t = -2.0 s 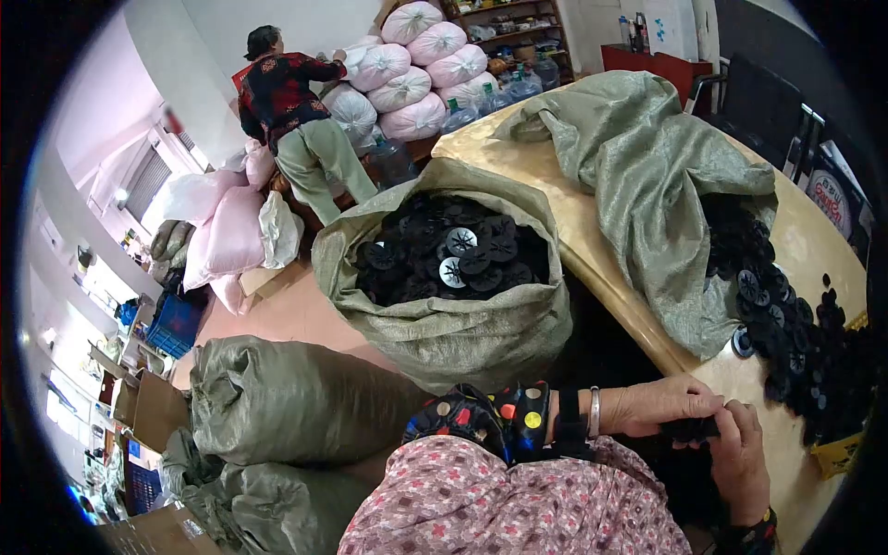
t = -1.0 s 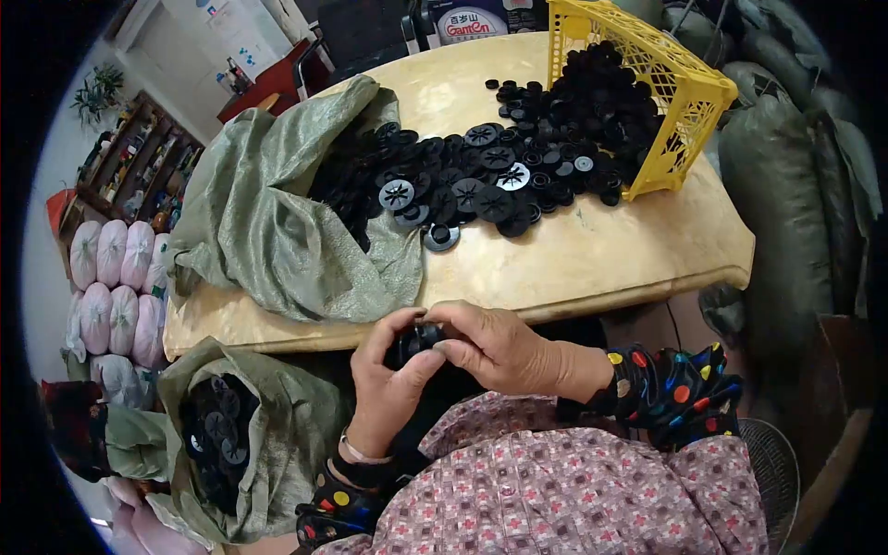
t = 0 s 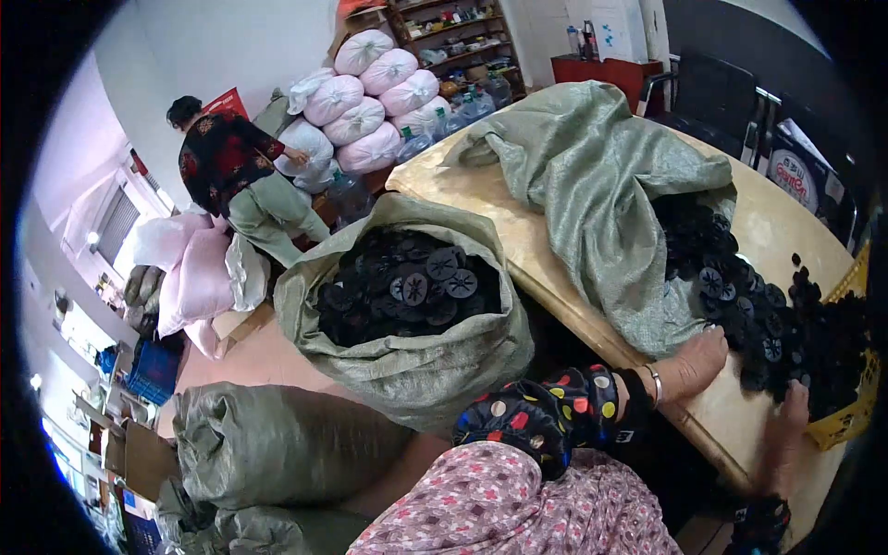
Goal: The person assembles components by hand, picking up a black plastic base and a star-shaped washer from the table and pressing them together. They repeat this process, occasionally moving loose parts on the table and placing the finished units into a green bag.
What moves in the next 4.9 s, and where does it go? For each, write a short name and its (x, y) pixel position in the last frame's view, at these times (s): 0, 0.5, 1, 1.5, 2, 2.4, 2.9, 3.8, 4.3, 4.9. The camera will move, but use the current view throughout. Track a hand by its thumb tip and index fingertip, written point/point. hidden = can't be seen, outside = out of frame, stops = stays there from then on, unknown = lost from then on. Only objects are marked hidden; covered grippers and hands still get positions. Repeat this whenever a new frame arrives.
black star-slotted disc: (717, 363) (720, 375) (724, 402) (728, 408) (722, 422) (712, 423) (716, 415) hidden hidden (710, 388)
black star-slotted disc: hidden hidden hidden hidden hidden hidden hidden (748, 387) (745, 409) (745, 409)
left hand: (718, 365)/(717, 351) (711, 393)/(717, 373) (720, 412)/(732, 391) (721, 423)/(730, 393) (716, 423)/(728, 411) (699, 447)/(724, 404) (705, 439)/(727, 404) (741, 373)/(743, 369) (744, 379)/(748, 369) (735, 365)/(743, 359)
right hand: (790, 395)/(792, 381) (760, 430)/(761, 421) (730, 416)/(736, 394) (732, 421)/(738, 401) (725, 431)/(734, 410) (728, 423)/(712, 423) (719, 425)/(722, 422) (765, 422)/(768, 404) (770, 419)/(771, 398) (757, 442)/(762, 423)

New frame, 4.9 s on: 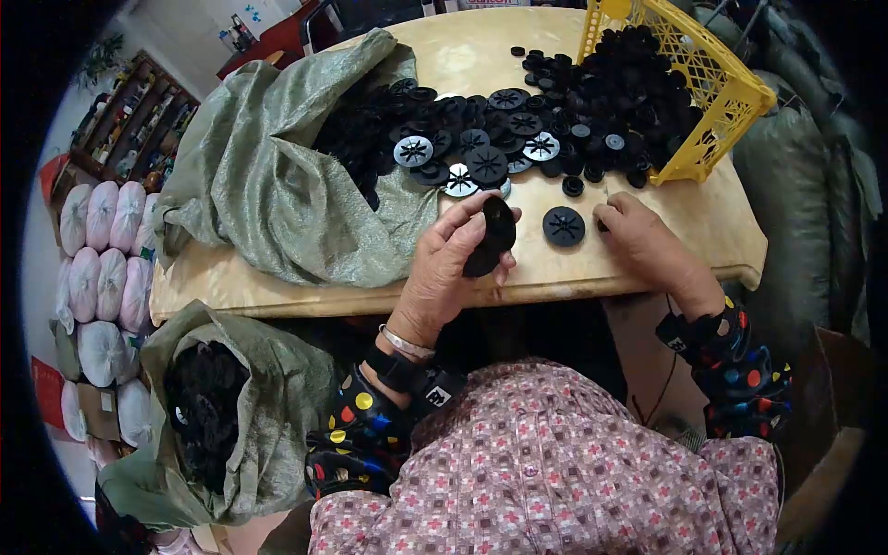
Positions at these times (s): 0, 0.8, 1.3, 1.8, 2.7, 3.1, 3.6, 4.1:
black star-slotted disc: (480, 258) (496, 256) (488, 261) (494, 290) hidden hidden hidden hidden
black star-slotted disc: (498, 223) (530, 233) (520, 242) (520, 268) hidden hidden (529, 276) (520, 266)
black star-slotted disc: (563, 226) (563, 226) (563, 226) (563, 226) (565, 226) (564, 230) (547, 230) (540, 248)
small black plastic cap: (604, 222) (540, 235) (528, 242) (527, 271) hidden hidden hidden hidden
small black plastic cap: hidden hidden hidden hidden (603, 203) (592, 213) (572, 232) (553, 250)
left hand: (481, 215)/(498, 194) (522, 248)/(525, 199) (519, 259)/(514, 208) (523, 292)/(512, 239) (569, 238)/(581, 202) (565, 248)/(571, 217) (557, 237)/(564, 206) (557, 275)/(550, 214)
right hand: (611, 239)/(600, 219) (544, 257)/(544, 216) (562, 229)/(559, 200) (530, 260)/(528, 275) (608, 206)/(604, 194) (603, 228)/(601, 213) (578, 244)/(577, 210) (558, 246)/(560, 238)

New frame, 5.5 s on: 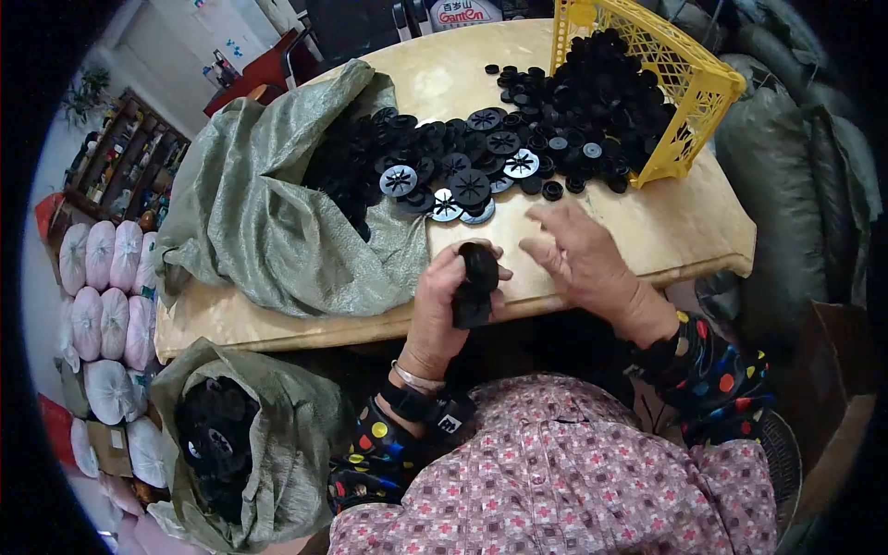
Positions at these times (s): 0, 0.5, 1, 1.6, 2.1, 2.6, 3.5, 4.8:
black star-slotted disc: (469, 186) (469, 186) (485, 187) (509, 210) (520, 246) (513, 266) hidden hidden
black star-slotted disc: (477, 211) (477, 211) (477, 211) (477, 211) (477, 211) (477, 211) (477, 211) (519, 250)
small black plastic cap: (552, 190) (552, 208) (563, 218) (527, 210) (533, 245) (524, 264) hidden hidden
small black plastic cap: hidden hidden hidden (579, 185) (579, 185) (579, 185) (572, 190) (529, 249)
left hand: (459, 254)/(487, 245) (465, 186)/(459, 161) (482, 200)/(472, 180) (513, 224)/(511, 196) (540, 269)/(522, 220) (527, 290)/(509, 240) (220, 374)/(197, 358) (529, 277)/(518, 223)
right hand: (526, 247)/(536, 219) (560, 214)/(556, 202) (569, 224)/(564, 212) (537, 228)/(533, 195) (537, 263)/(532, 229) (539, 281)/(531, 241) (567, 199)/(573, 184) (534, 265)/(531, 234)

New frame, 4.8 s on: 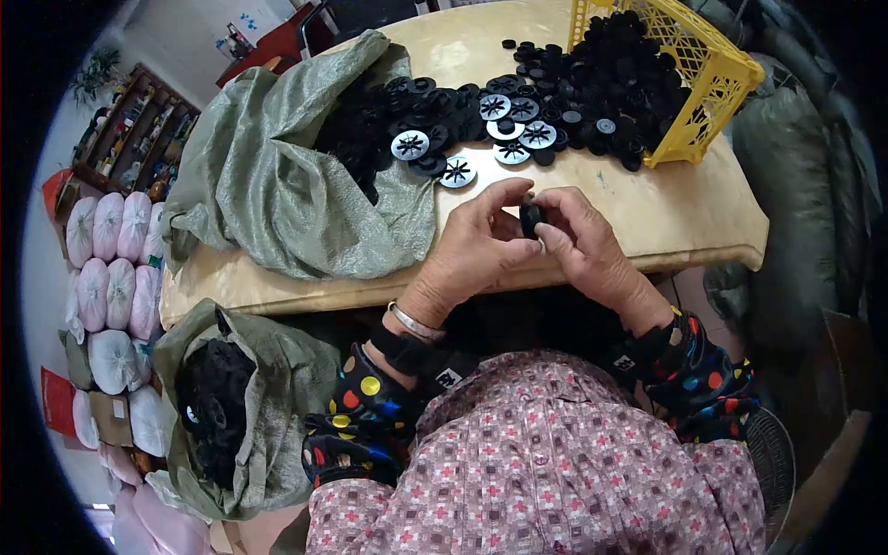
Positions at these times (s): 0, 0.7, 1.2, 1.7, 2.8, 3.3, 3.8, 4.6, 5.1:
black star-slotted disc: (527, 218) (521, 235) (523, 241) (507, 257) (425, 194) (455, 211) (488, 231) (480, 231) (485, 261)
black star-slotted disc: (457, 172) (457, 172) (457, 172) (457, 172) (457, 172) (487, 193) (504, 195) (516, 212) (514, 240)
small black plastic cap: (537, 216) (529, 235) (529, 230) (512, 248) hidden hidden hidden hidden hidden
left hand: (536, 244)/(527, 190) (526, 253)/(520, 211) (534, 279)/(509, 227) (514, 300)/(496, 253) (420, 151)/(440, 149) (484, 207)/(481, 188) (490, 196)/(509, 178) (514, 231)/(512, 191) (513, 265)/(504, 218)
right hand: (542, 233)/(540, 202) (539, 252)/(535, 214) (551, 244)/(539, 231) (537, 258)/(527, 229) (539, 164)/(548, 152) (543, 170)/(544, 160) (530, 200)/(514, 167) (529, 226)/(526, 193) (523, 245)/(521, 227)

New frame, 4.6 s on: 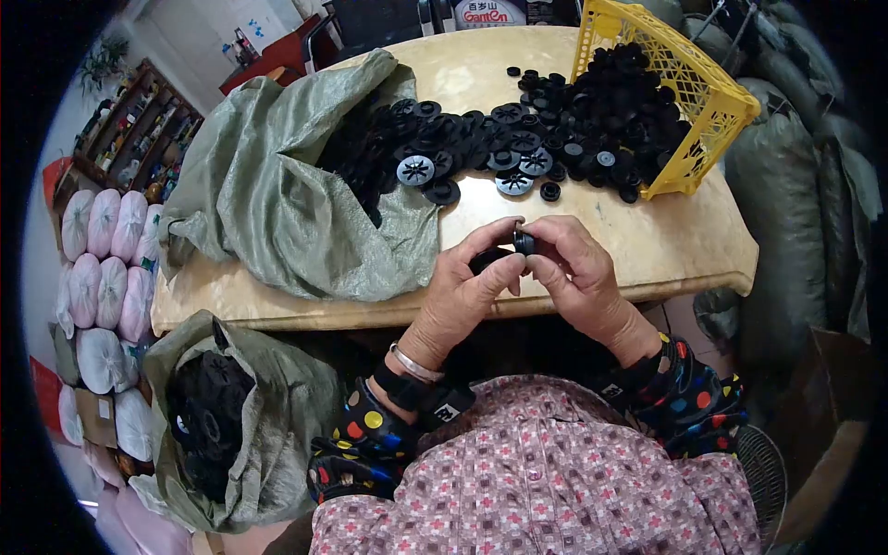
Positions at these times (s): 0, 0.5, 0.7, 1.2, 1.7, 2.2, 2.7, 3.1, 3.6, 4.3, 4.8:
black star-slotted disc: (487, 261) (491, 290) (489, 289) (484, 288) hidden hidden hidden hidden hidden hidden hidden
black star-slotted disc: (520, 243) (516, 269) (510, 265) (508, 267) (506, 266) (476, 247) hidden hidden hidden hidden hidden
black star-slotted disc: (441, 191) (441, 191) (441, 191) (441, 191) (441, 191) (441, 191) (447, 193) (509, 226) (507, 230) (513, 230) (510, 245)
small black plastic cap: (549, 191) (549, 191) (549, 191) (549, 191) (549, 191) (549, 191) (567, 212) (579, 227) hidden hidden hidden
left hand: (520, 262)/(518, 223) (516, 294)/(508, 248) (507, 276)/(511, 251) (510, 288)/(502, 249) (495, 264)/(510, 250) (463, 232)/(480, 224) (446, 212)/(440, 192) (476, 228)/(470, 216) (495, 244)/(497, 241) (528, 258)/(510, 231) (521, 265)/(520, 233)
right hand: (533, 258)/(532, 227) (526, 275)/(523, 258) (522, 280)/(517, 250) (516, 274)/(519, 261) (513, 280)/(514, 251) (524, 234)/(531, 211) (568, 216)/(559, 197) (582, 209)/(573, 199) (526, 223)/(514, 214) (546, 226)/(529, 209) (546, 246)/(534, 228)

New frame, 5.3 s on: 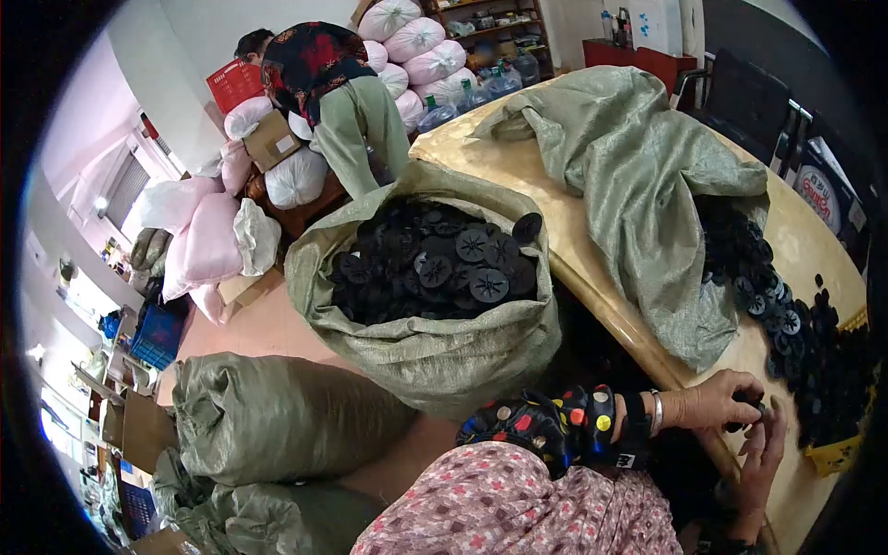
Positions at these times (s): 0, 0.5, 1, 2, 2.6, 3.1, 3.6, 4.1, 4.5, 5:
black star-slotted disc: (749, 398) (744, 409) (634, 279) hidden hidden hidden hidden hidden hidden hidden
black star-slotted disc: (749, 294) (749, 294) (749, 294) (748, 309) (746, 339) (762, 331) stops
black star-slotted disc: hidden hidden hidden hidden hidden (761, 369) (762, 409) (756, 410) (747, 423) (745, 420)
small black plastic cap: hidden hidden hidden hidden (781, 416) (774, 422) (768, 417) (758, 415) (749, 429) (748, 424)
left hand: (751, 423)/(758, 400) (748, 425)/(756, 400) (650, 307)/(659, 257) (743, 325)/(750, 304) (738, 352)/(749, 330) (765, 367)/(766, 363) (761, 409)/(769, 399) (749, 428)/(771, 396) (744, 425)/(754, 415) (744, 421)/(752, 410)
right hand: (768, 423)/(771, 403) (751, 420)/(752, 410) (788, 410)/(799, 394) (782, 396)/(791, 382) (786, 414)/(787, 413) (771, 431)/(776, 418) (761, 429)/(778, 406) (748, 423)/(757, 409) (742, 441)/(761, 418) (752, 428)/(756, 421)

